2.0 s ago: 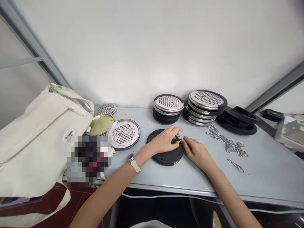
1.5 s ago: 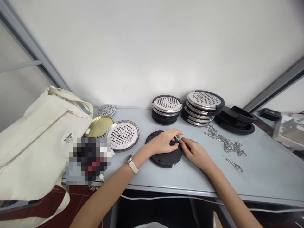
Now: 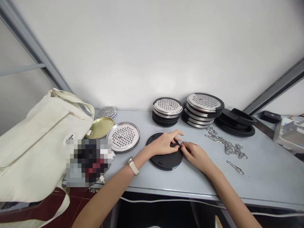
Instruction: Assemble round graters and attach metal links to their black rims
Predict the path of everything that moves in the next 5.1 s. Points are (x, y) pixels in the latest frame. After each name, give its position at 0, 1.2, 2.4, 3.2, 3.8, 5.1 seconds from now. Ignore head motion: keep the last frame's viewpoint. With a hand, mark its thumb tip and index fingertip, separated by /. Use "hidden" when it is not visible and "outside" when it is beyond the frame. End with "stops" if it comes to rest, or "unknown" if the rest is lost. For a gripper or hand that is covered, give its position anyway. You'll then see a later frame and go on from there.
left hand: (178, 147)/(185, 136) (179, 146)/(179, 143) (178, 146)/(179, 140) (179, 147)/(175, 143) stops

